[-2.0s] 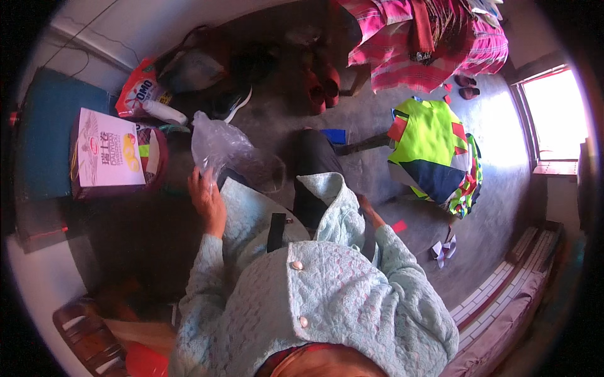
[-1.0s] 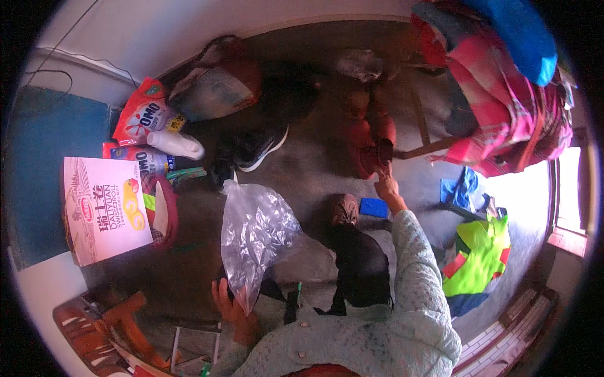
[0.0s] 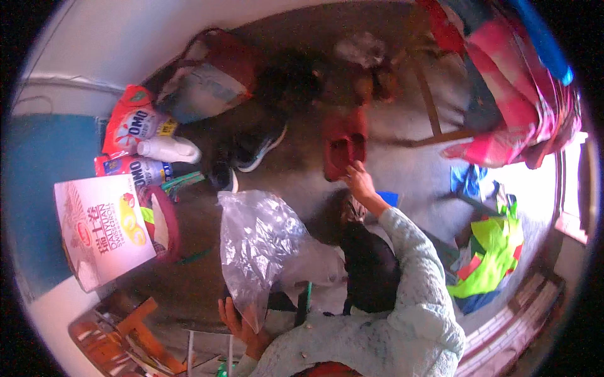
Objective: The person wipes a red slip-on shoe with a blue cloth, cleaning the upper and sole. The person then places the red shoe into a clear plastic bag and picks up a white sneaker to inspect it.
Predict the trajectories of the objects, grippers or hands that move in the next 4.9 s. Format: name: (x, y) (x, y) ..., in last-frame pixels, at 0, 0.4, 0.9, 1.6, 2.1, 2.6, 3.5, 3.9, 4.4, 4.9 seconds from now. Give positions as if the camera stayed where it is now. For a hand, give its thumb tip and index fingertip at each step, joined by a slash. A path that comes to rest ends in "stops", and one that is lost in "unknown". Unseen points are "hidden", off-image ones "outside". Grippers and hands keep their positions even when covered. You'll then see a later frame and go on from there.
red slip-on shoe: (357, 137) (338, 154) (338, 154) (338, 154) (338, 154) (341, 153) (301, 176) (256, 252) (217, 350) (198, 356)
red slip-on shoe: (335, 146) (310, 166) stops
small blue cloth: (388, 199) (388, 199) (380, 201) (377, 173) (357, 179) (357, 212) hidden hidden outside (311, 340)
clear plastic bag: (257, 245) (262, 243) (258, 242) (259, 245) (260, 243) (258, 242) (295, 272) (318, 308) (304, 326) (304, 326)
left hand: (251, 310)/(247, 305) (245, 310)/(240, 306) (239, 314)/(233, 310) (249, 313)/(243, 309) (253, 313)/(246, 310) (256, 314)/(251, 310) (311, 321)/(313, 313) (328, 340)/(329, 331) outside/(234, 344) outside/(211, 357)
right hand: (343, 180)/(345, 170) (369, 195)/(368, 186) (382, 214)/(394, 206) (391, 184)/(392, 183) (354, 186)/(349, 174) (348, 190)/(345, 181) (346, 254)/(334, 254) (324, 309)/(307, 314) (291, 367)/outside (306, 308)/(310, 303)

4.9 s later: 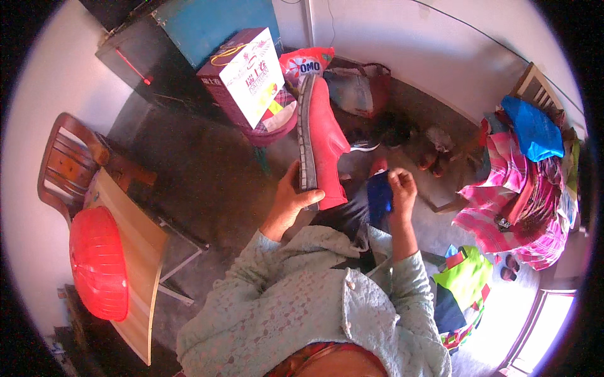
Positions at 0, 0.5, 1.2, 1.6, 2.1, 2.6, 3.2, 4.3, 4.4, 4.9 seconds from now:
red slip-on shoe: (321, 146) (329, 146) (326, 169) (328, 184) (311, 178) (323, 190) (295, 181) (283, 176) (282, 173) (291, 168)
small blue cloth: (379, 196) (345, 147) (334, 138) (328, 151) (358, 132) (338, 123) (320, 185) (316, 168) (308, 181) (356, 180)
left hand: (323, 194)/(314, 161) (329, 200)/(307, 166) (315, 208)/(320, 177) (308, 219)/(322, 193) (290, 222)/(321, 202) (309, 229)/(328, 211) (311, 216)/(332, 220) (286, 212)/(305, 238) (296, 221)/(304, 242) (289, 189)/(317, 208)
right hand: (390, 174)/(394, 172) (346, 171)/(344, 160) (330, 170)/(328, 159) (339, 146)/(338, 134) (376, 138)/(379, 132) (344, 134)/(350, 126) (321, 211)/(324, 210) (312, 195)/(317, 192) (306, 210)/(309, 204) (392, 171)/(385, 168)

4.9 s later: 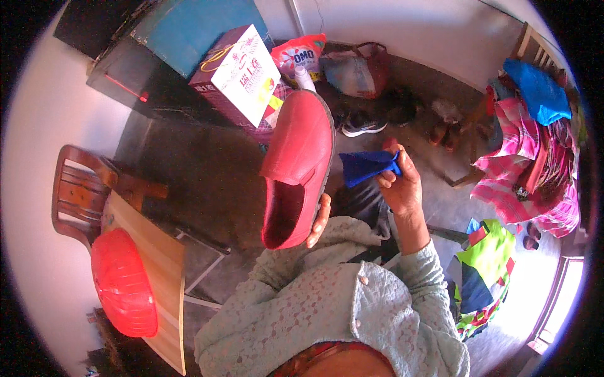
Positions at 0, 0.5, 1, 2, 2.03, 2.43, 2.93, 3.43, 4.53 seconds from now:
red slip-on shoe: (296, 165) (300, 159) (314, 164) (345, 183) (345, 183) (343, 178) (340, 172) (340, 158) (347, 191)
small blue cloth: (366, 167) (340, 186) (348, 192) (369, 134) (368, 134) (362, 131) (354, 130) (332, 164) (364, 131)
left hand: (298, 186)/(329, 203) (322, 199)/(349, 194) (316, 211)/(333, 180) (328, 222)/(331, 182) (328, 221)/(330, 182) (328, 216)/(324, 177) (331, 209)/(319, 173) (331, 208)/(321, 176) (327, 229)/(333, 206)
right hand: (403, 152)/(395, 150) (356, 182)/(351, 175) (350, 198)/(344, 187) (373, 133)/(367, 126) (372, 133)/(366, 127) (372, 131)/(369, 122) (357, 144)/(357, 131) (334, 195)/(320, 178) (367, 132)/(365, 135)

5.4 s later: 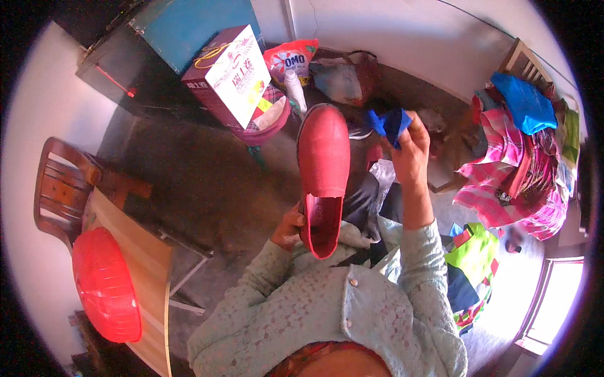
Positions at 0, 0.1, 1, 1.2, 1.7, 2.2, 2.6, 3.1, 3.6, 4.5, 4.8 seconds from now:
red slip-on shoe: (323, 177) (332, 181) (342, 193) (343, 199) (334, 175) (341, 187) (335, 168) (333, 182) (315, 182) (303, 180) (296, 170)
small blue cloth: (390, 124) (368, 116) (348, 118) (354, 124) (321, 181) (350, 120) (323, 174) (375, 110) (329, 134) (319, 129) (314, 133)
left hand: (305, 220)/(329, 196) (309, 221)/(330, 197) (312, 231)/(330, 205) (318, 234)/(331, 209) (317, 224)/(331, 202) (328, 221)/(334, 199) (324, 212)/(326, 191) (310, 223)/(326, 200) (300, 218)/(339, 204) (323, 203)/(332, 228) (326, 194)/(319, 224)
right hand: (387, 118)/(381, 113) (374, 119)/(372, 111) (372, 118)/(370, 107) (373, 133)/(370, 121) (344, 202)/(335, 191) (366, 132)/(360, 120) (337, 201)/(330, 189) (384, 127)/(382, 119) (335, 169)/(340, 160) (335, 141)/(342, 127) (327, 155)/(331, 141)

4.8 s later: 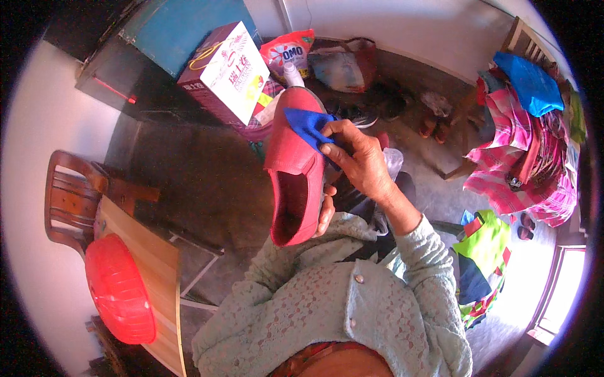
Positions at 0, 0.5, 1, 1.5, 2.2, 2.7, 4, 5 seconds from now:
red slip-on shoe: (295, 165) (301, 159) (300, 155) (292, 151) (265, 152) (275, 135) (332, 142) (316, 146)
small blue cloth: (309, 126) (312, 146) (318, 153) (339, 156) (344, 159) (314, 163) (335, 169) (383, 106)
left hand: (327, 188)/(321, 219) (287, 170)/(329, 183) (284, 167)/(316, 165) (286, 164)/(311, 156) (295, 173)/(286, 159) (316, 174)/(294, 159) (314, 187)/(292, 162) (322, 184)/(303, 166)
right hand: (324, 148)/(327, 133) (320, 175)/(320, 163) (327, 175)/(328, 169) (334, 183)/(337, 178) (344, 179)/(346, 173) (333, 184)/(332, 177) (328, 188)/(332, 180) (399, 121)/(402, 120)

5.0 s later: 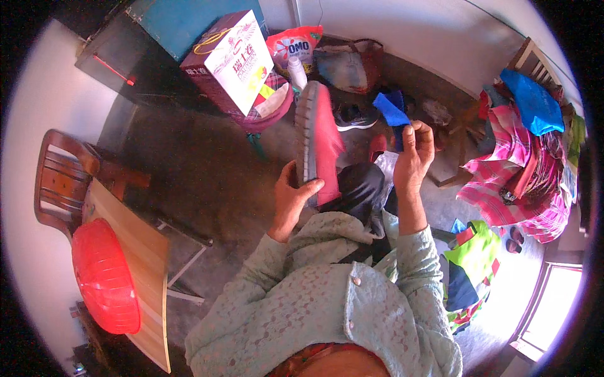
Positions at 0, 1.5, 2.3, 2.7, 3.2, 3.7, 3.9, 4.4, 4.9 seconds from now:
red slip-on shoe: (318, 143) (272, 136) (288, 139) (314, 154) (311, 173) (310, 173) (306, 169) (309, 176) (312, 173)
small blue cloth: (392, 109) (343, 158) (334, 161) (369, 128) (393, 118) (411, 199) (414, 203) (414, 210) (426, 186)
left hand: (322, 182)/(303, 162) (272, 154)/(284, 144) (286, 162)/(305, 153) (299, 190)/(315, 178) (295, 192)/(320, 190) (289, 187)/(318, 191) (285, 181)/(301, 182) (300, 179)/(308, 183) (299, 175)/(310, 180)
right hand: (405, 126)/(409, 125) (342, 180)/(344, 174) (328, 189)/(328, 179) (369, 154)/(373, 147) (398, 132)/(402, 126) (425, 196)/(421, 199) (427, 199)/(423, 205) (425, 208)/(422, 213) (431, 184)/(432, 191)

